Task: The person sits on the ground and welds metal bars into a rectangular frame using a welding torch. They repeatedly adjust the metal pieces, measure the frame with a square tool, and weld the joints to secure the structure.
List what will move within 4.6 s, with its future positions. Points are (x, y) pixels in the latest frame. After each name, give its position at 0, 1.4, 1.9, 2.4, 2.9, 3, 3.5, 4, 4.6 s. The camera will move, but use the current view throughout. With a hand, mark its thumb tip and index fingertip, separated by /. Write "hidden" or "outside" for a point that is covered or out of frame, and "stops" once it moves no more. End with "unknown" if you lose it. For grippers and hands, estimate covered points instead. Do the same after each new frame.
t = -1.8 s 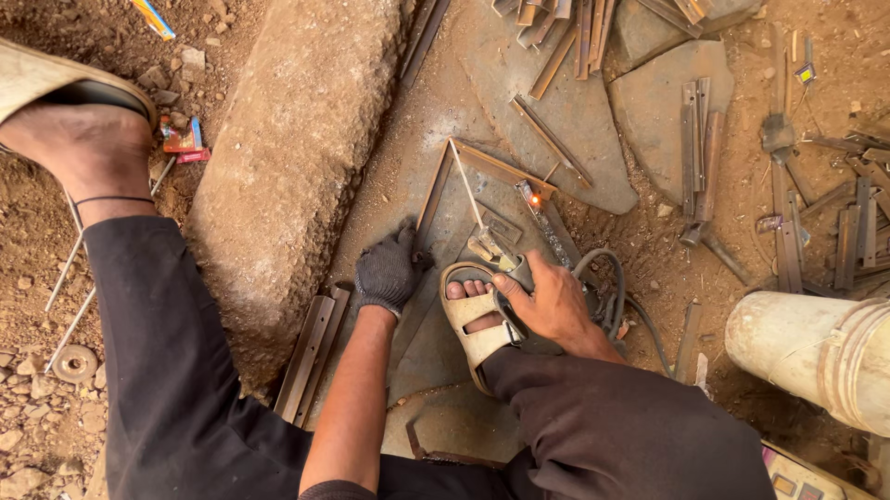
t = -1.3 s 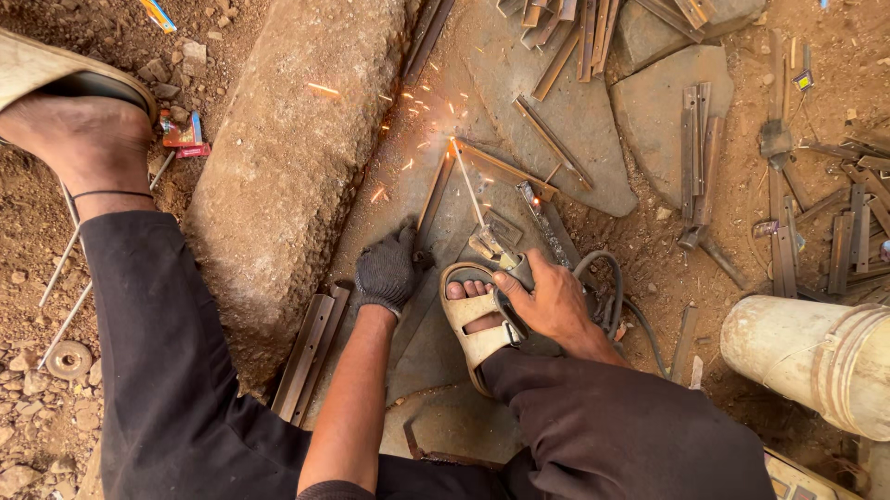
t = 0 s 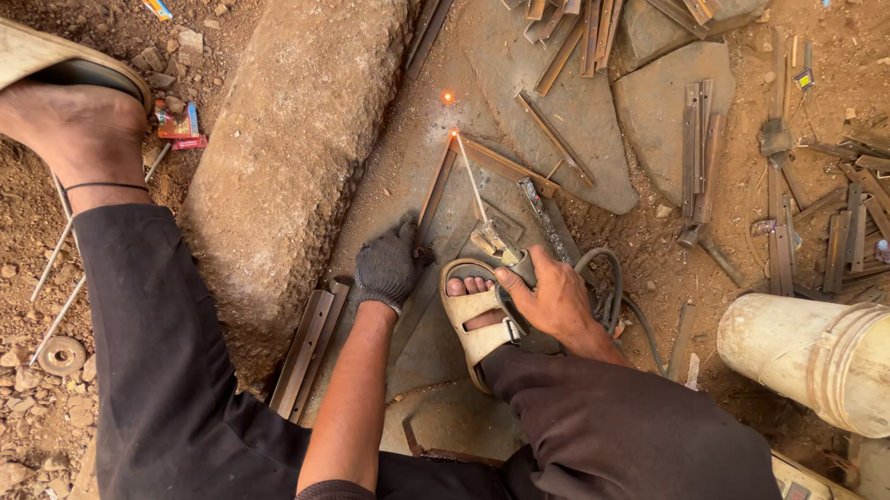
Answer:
welding electrode holder with rod: (517, 264) (519, 261) (520, 260) (521, 260) (519, 261) (529, 252) (636, 275) (613, 270) (613, 270)
metal try square: (484, 211) (484, 211) (484, 211) (484, 211) (484, 211) (484, 211) (484, 211) (495, 195) (475, 150)
left hand: (420, 247)/(411, 215) (419, 248)/(412, 217) (421, 250)/(412, 217) (416, 247)/(412, 217) (423, 249)/(411, 217) (427, 253)/(411, 217) (431, 256)/(411, 218) (424, 265)/(405, 233) (425, 260)/(410, 243)
right hand: (499, 272)/(526, 264) (500, 269)/(528, 267) (502, 267)/(525, 256) (503, 268)/(527, 264) (504, 266)/(520, 257) (516, 264)/(532, 257) (620, 285)/(645, 286) (491, 235)/(499, 211) (471, 184)/(478, 166)

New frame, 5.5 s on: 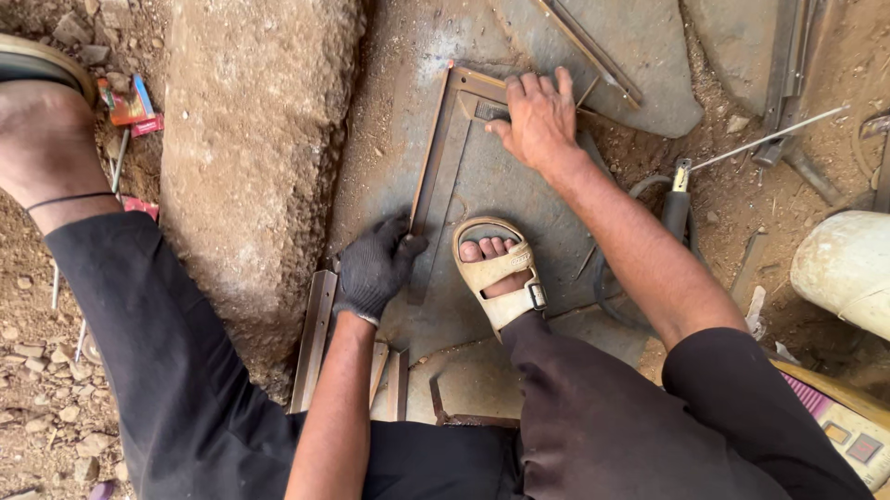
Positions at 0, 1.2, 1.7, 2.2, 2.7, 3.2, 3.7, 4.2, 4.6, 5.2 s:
welding electrode holder with rod: (676, 211) (676, 211) (676, 202) (718, 186) (569, 263) (546, 252) (547, 254) (549, 241) (550, 244) (557, 243)
metal try square: (469, 107) (473, 122) (468, 188) stops
L-shaped welded angle-iron piece: (434, 147) (432, 148) (427, 160) (432, 189) (419, 183) (419, 183) (413, 205) (419, 180) stops
left hand: (423, 243)/(411, 225) (419, 241)/(408, 224) (416, 245)/(396, 215) (416, 264)/(387, 233) (412, 266)/(395, 242) (411, 264)/(397, 241) (413, 264)/(398, 246) (412, 259)/(399, 239) stops
right hand: (489, 130)/(514, 81) (491, 173)/(496, 164) (654, 197)/(711, 180) (687, 194)/(727, 183) (566, 300)/(576, 252) (534, 279)/(552, 242) (531, 278)/(548, 243) (533, 265)/(549, 230) (534, 267)/(549, 237) (543, 268)/(555, 244)

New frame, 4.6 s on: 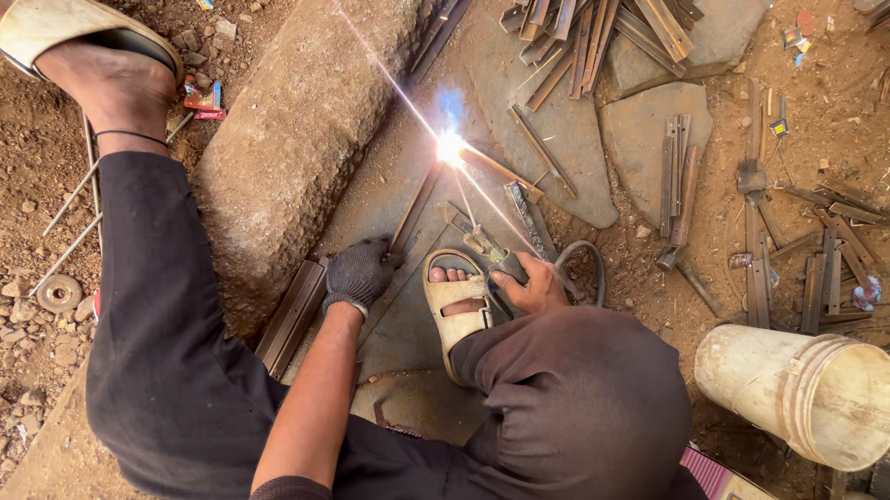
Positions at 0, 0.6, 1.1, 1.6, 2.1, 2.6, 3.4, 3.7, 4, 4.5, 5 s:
welding electrode holder with rod: (508, 264) (513, 260) (508, 263) (507, 262) (509, 262) (519, 260) (541, 284) (506, 272) stops
right hand: (494, 273)/(507, 259) (502, 270)/(511, 261) (494, 270)/(508, 263) (494, 270)/(506, 259) (495, 270)/(506, 260) (506, 267)/(516, 256) (530, 295)/(544, 275) (494, 282)/(511, 264) (492, 279)/(506, 261) stops

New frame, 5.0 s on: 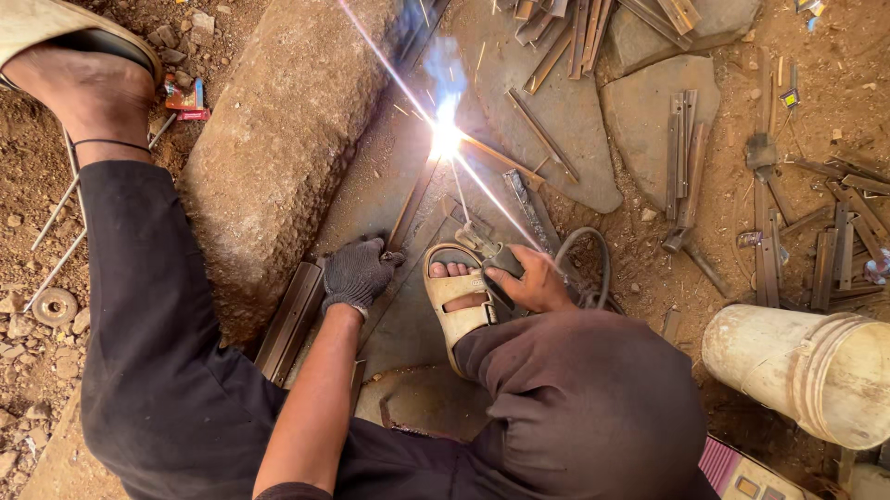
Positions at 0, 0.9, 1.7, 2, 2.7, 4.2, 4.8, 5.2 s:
welding electrode holder with rod: (503, 260) (643, 306) (584, 276) stops
L-shaped welded angle-iron piece: (417, 194) (421, 185) (425, 173) (424, 150) outside hidden hidden hidden
flat metal bar covered in weld spatter: (534, 217) (534, 217) (514, 217) (504, 220) (485, 217) stops
left hand: (403, 257)/(382, 247) (402, 254)/(386, 227) (402, 227)/(396, 202) (411, 197)/(390, 190) outside (305, 283)/(297, 267) (302, 287)/(299, 284) (284, 275)/(287, 275)
right hand: (489, 272)/(504, 249) (625, 306)/(649, 313) (512, 244)/(529, 233) (536, 241)/(546, 235) (565, 229)/(565, 233) (599, 330)/(612, 312) (642, 314)/(674, 291) (560, 264)/(598, 230)

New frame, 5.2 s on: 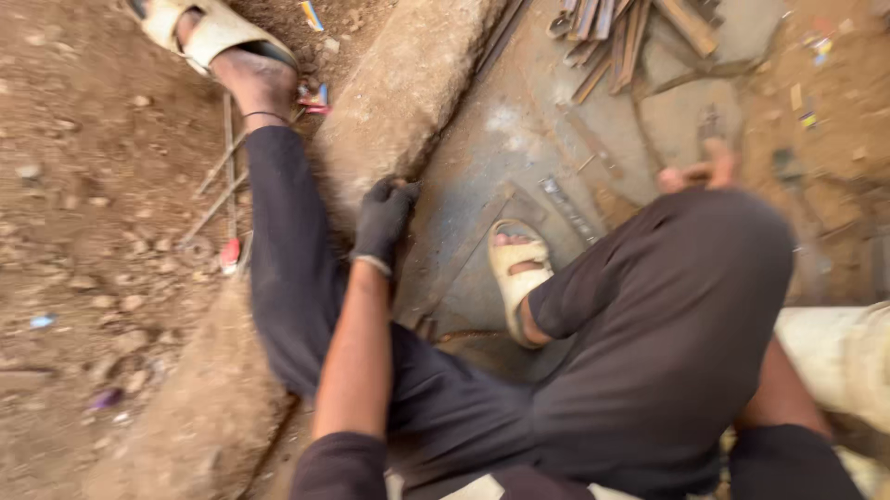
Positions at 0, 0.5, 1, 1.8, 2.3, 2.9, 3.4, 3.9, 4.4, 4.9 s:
short angle-iron bar with holes: hidden hidden hidden (745, 83) (739, 87) (737, 96) (657, 83) (583, 104) (547, 105) (542, 121)
short grey angle-iron bar with holes: (735, 137) (735, 137) (735, 137) (735, 137) (716, 95) (732, 100) (727, 80) stops
left hand: (410, 189)/(411, 191) (447, 161)/(432, 155) (490, 66)/(473, 70) (424, 108)/(416, 107) (436, 115)/(432, 104) (448, 128)/(437, 130) (462, 139)/(437, 126) (460, 142)/(446, 130) (471, 154)/(461, 133) (472, 158)/(461, 137)
right hand: (660, 179)/(698, 148) (597, 144)/(610, 120) (553, 138)/(566, 119) (703, 110)/(741, 115) (702, 130)/(720, 138) (744, 117)/(728, 128) (673, 120)/(672, 130) (612, 128)/(612, 126) (577, 122)/(576, 118) (569, 139)/(570, 135)

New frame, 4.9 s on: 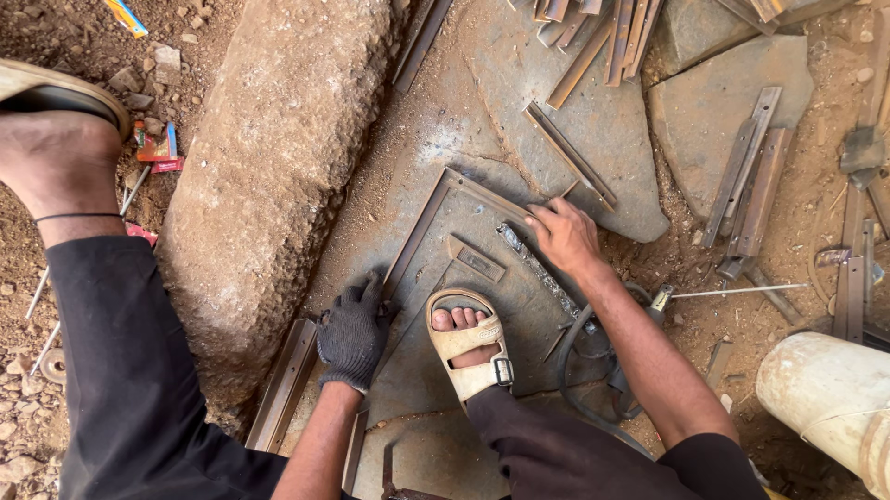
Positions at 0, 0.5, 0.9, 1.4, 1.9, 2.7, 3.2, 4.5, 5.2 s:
long rusty angle-iron bar: (416, 236) (419, 230) (419, 229) (419, 228) (420, 231) (428, 226) (434, 224) stops
short angle-iron bar with holes: (494, 199) (493, 196) (492, 194) (491, 195) (493, 197) (501, 195) (511, 197) stops
left hand: (392, 308)/(377, 272) (393, 305)/(379, 273) (392, 304)/(379, 271) (395, 299)/(379, 271) (396, 300)/(380, 272) (398, 303)/(384, 268) (399, 302)/(387, 267) (409, 294)/(387, 263) (414, 294)/(385, 264)
right hand: (531, 223)/(533, 209) (530, 219)/(533, 208) (530, 218)/(532, 206) (531, 218)/(531, 208) (532, 219)/(534, 210) (532, 215)/(542, 208) (558, 233)/(568, 217) (562, 223)/(568, 205) (522, 285)/(545, 251)

